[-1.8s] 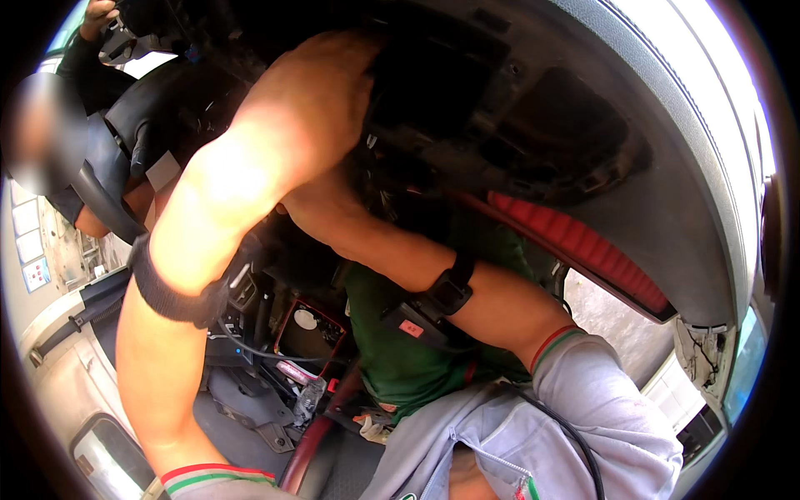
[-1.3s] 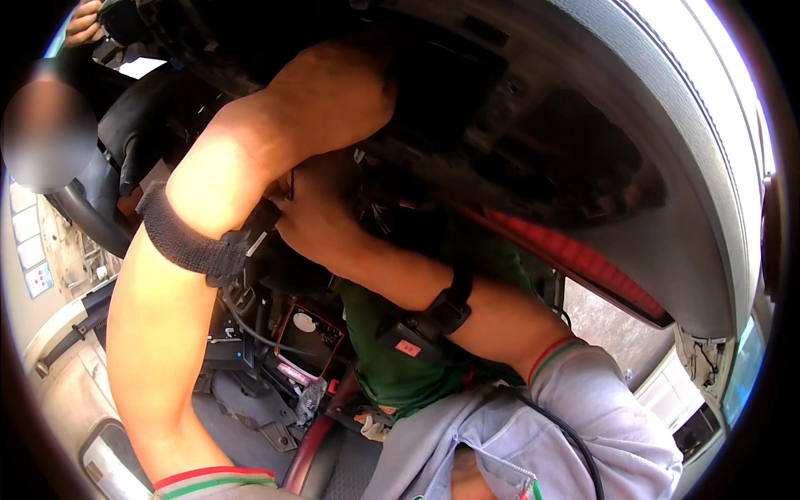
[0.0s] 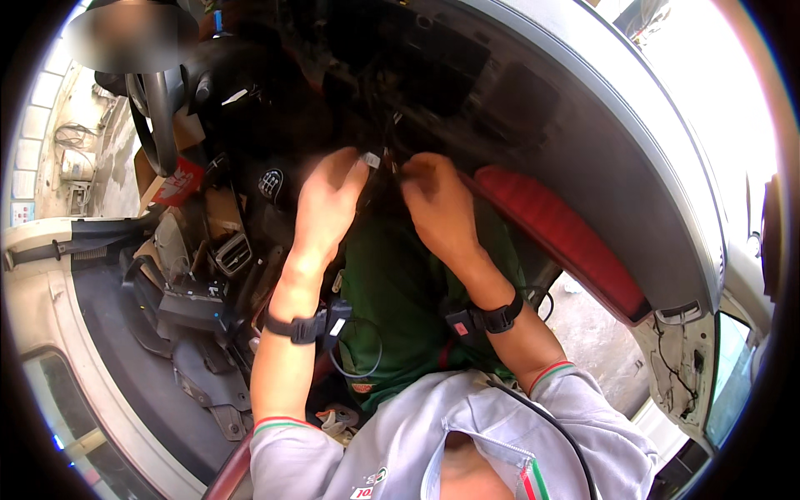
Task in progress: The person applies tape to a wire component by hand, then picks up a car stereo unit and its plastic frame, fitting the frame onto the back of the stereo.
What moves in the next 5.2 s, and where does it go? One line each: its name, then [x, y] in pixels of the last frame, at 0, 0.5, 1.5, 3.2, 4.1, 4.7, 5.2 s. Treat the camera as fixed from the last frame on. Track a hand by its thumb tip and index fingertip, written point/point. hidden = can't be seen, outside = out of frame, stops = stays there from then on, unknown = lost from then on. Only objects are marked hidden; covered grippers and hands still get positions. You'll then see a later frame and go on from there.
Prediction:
black wiring harness with connectors and white tags: [379, 165] [373, 147] [374, 134] [362, 157] [378, 155] [367, 150] [361, 164]
left hand: [361, 163]/[353, 150] [376, 113]/[373, 115] [376, 138]/[373, 129] [303, 148]/[324, 142] [338, 152]/[352, 149] [343, 150]/[349, 142] [355, 207]/[345, 176]
right hand: [411, 181]/[418, 159] [380, 162]/[384, 140] [377, 131]/[369, 132] [411, 110]/[382, 110] [405, 113]/[372, 105] [385, 119]/[362, 121] [372, 135]/[358, 136]

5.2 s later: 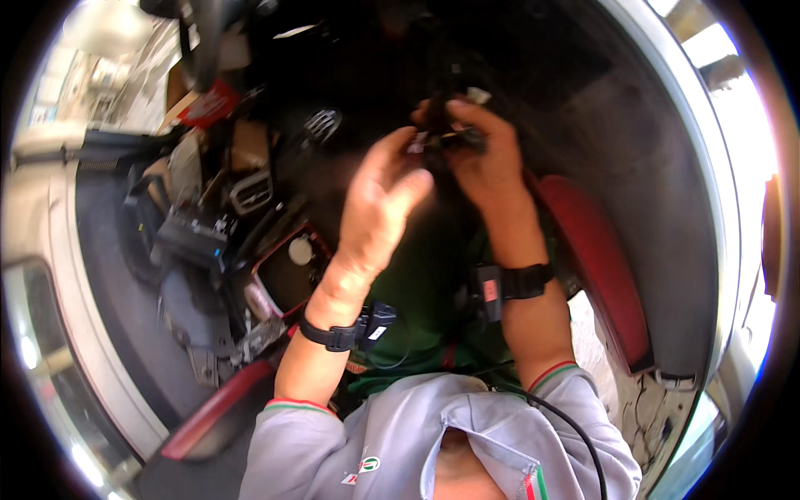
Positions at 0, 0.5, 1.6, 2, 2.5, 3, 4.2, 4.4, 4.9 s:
black wiring harness with connectors and white tags: [444, 130] [460, 128] stops
left hand: [421, 175]/[415, 137] [425, 365]/[420, 333] [305, 358]/[297, 337] [288, 312]/[281, 300] [260, 291]/[262, 286] [313, 299]/[303, 291] [309, 293]/[303, 291] [308, 294]/[302, 292] [308, 299]/[303, 297]
right hand: [459, 103]/[441, 99] [480, 89]/[458, 88] [489, 111]/[466, 122] [502, 174]/[503, 162] [496, 182]/[498, 173] [501, 186]/[501, 178] [594, 86]/[595, 38] [542, 93]/[557, 79] [546, 91]/[561, 99]

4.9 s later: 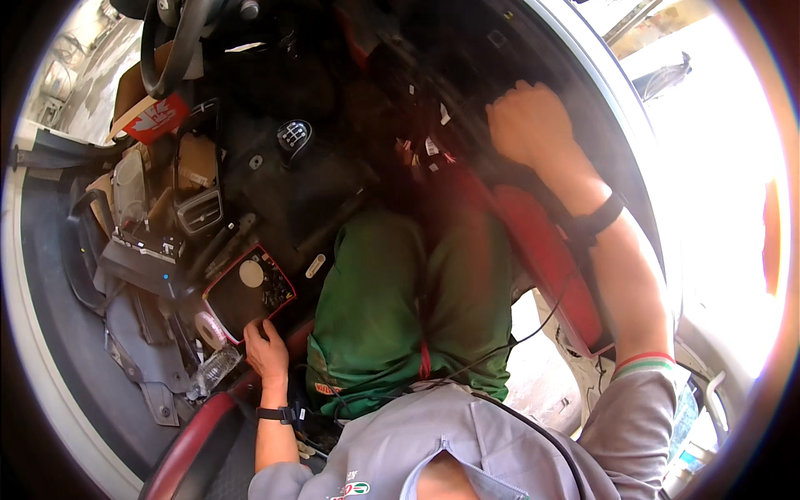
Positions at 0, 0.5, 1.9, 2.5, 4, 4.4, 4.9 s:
black car stereo unit: [140, 265] [140, 265] [140, 265] [140, 265] [144, 266] [155, 257] [150, 285]
black plastic stereo frame: [156, 320] [156, 320] [156, 320] [152, 322] [388, 243] [417, 253] [404, 221]
left hand: [265, 324]/[259, 322] [269, 314]/[262, 314] [180, 312]/[137, 308] [159, 327]/[131, 321] [153, 261]/[155, 265] [150, 253]/[155, 251] [138, 286]/[142, 275]
right hand: [499, 119]/[510, 125] [498, 102]/[512, 111] [498, 97]/[514, 107] [500, 98]/[514, 110] [469, 291]/[447, 265] [477, 322]/[467, 290] [474, 319]/[466, 275]

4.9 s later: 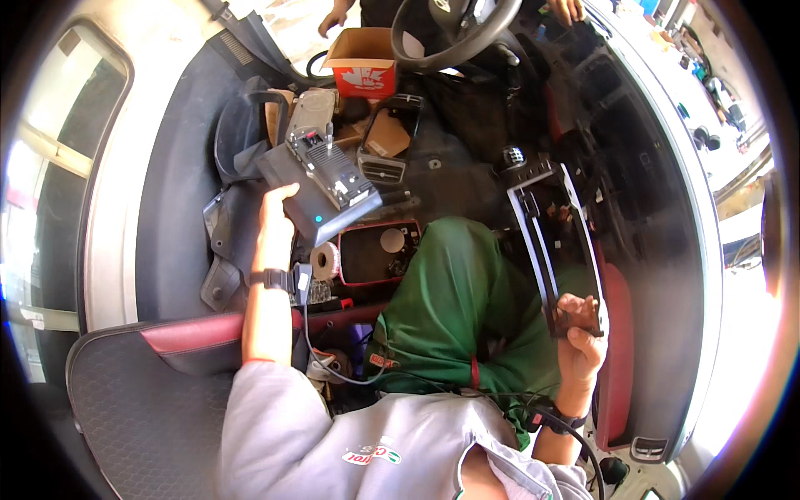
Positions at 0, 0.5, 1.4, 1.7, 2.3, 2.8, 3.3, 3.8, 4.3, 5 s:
black car stereo unit: [319, 187] [404, 296] [392, 280] [395, 283] [399, 282] [407, 288] [405, 288] [418, 296] [423, 336] [423, 336]
black plastic stereo frame: [555, 250] [540, 251] [431, 261] [431, 267] [429, 272] [485, 269] [516, 258] [582, 236] [428, 279] [438, 312]
left hand: [293, 184]/[299, 180] [362, 299]/[376, 272] [380, 299]/[379, 280] [381, 304]/[382, 283] [385, 305]/[384, 287] [383, 308]/[386, 288] [385, 309]/[390, 287] [399, 315]/[401, 293] [299, 260]/[366, 259] [416, 352]/[405, 295]
right hand: [574, 336]/[583, 300] [531, 328]/[542, 313] [457, 341]/[451, 333] [455, 343]/[452, 336] [453, 345]/[452, 337] [497, 354]/[504, 341] [538, 342]/[542, 329] [557, 341]/[576, 332] [528, 333]/[534, 322] [524, 266]/[505, 237]

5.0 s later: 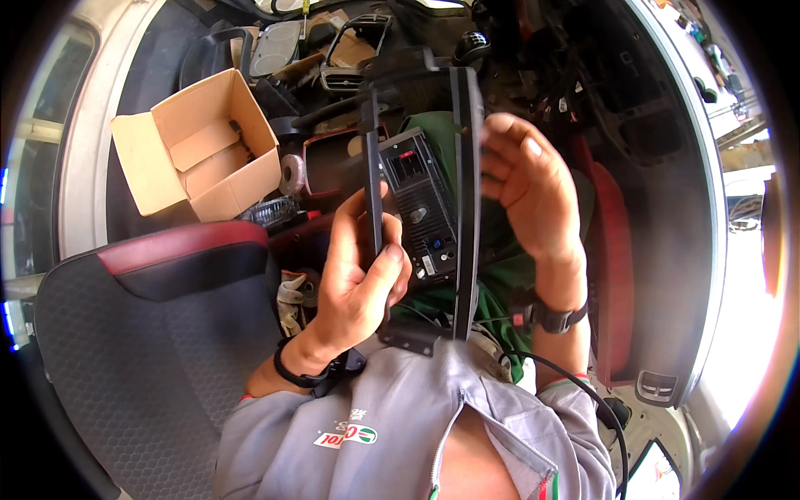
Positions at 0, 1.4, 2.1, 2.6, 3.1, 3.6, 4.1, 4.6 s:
black car stereo unit: [412, 210] [399, 213] [404, 211] [403, 212] [401, 212] [423, 220] stops
black plastic stereo frame: [421, 203] [413, 210] [413, 212] [413, 214] [413, 213] [430, 215] [452, 204] [450, 203]
left hand: [399, 250]/[383, 186] [413, 246]/[397, 219] [414, 250]/[395, 226] [416, 249]/[394, 232] [368, 203]/[367, 197] [379, 212]/[381, 212] [386, 202]/[392, 204] [391, 210]/[396, 211]
right hand: [514, 143]/[489, 119] [434, 194]/[443, 168] [447, 202]/[452, 176] [461, 229]/[462, 214] [465, 241]/[458, 229] [491, 225]/[478, 219] [504, 219]/[486, 217] [503, 220]/[483, 218]

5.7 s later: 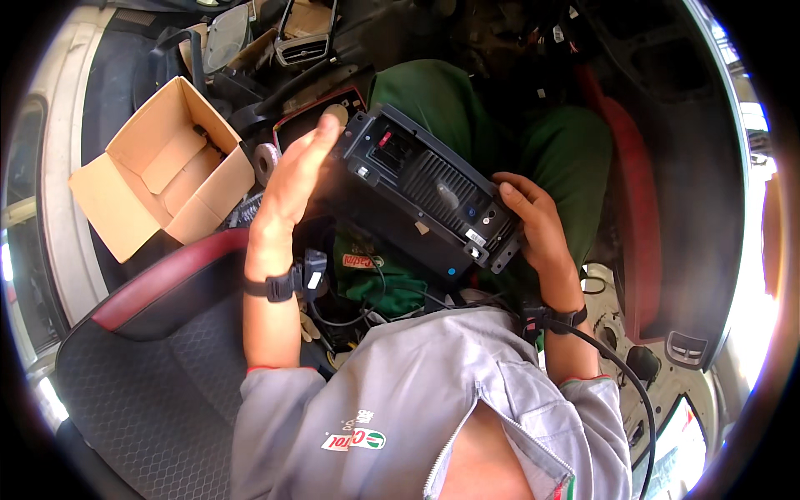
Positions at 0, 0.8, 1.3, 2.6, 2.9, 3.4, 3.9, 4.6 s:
left hand: [331, 118]/[353, 134] [332, 127]/[358, 137] [328, 126]/[358, 144] [333, 129]/[350, 136] [358, 161]/[348, 145] [368, 191]/[338, 149] [376, 199]/[347, 154] [366, 199]/[361, 165]
right hand: [506, 184]/[493, 177] [513, 194]/[492, 203] [516, 195]/[493, 202] [520, 193]/[500, 198] [496, 237]/[518, 229] [464, 261]/[507, 238] [466, 264]/[503, 243] [466, 257]/[480, 242]

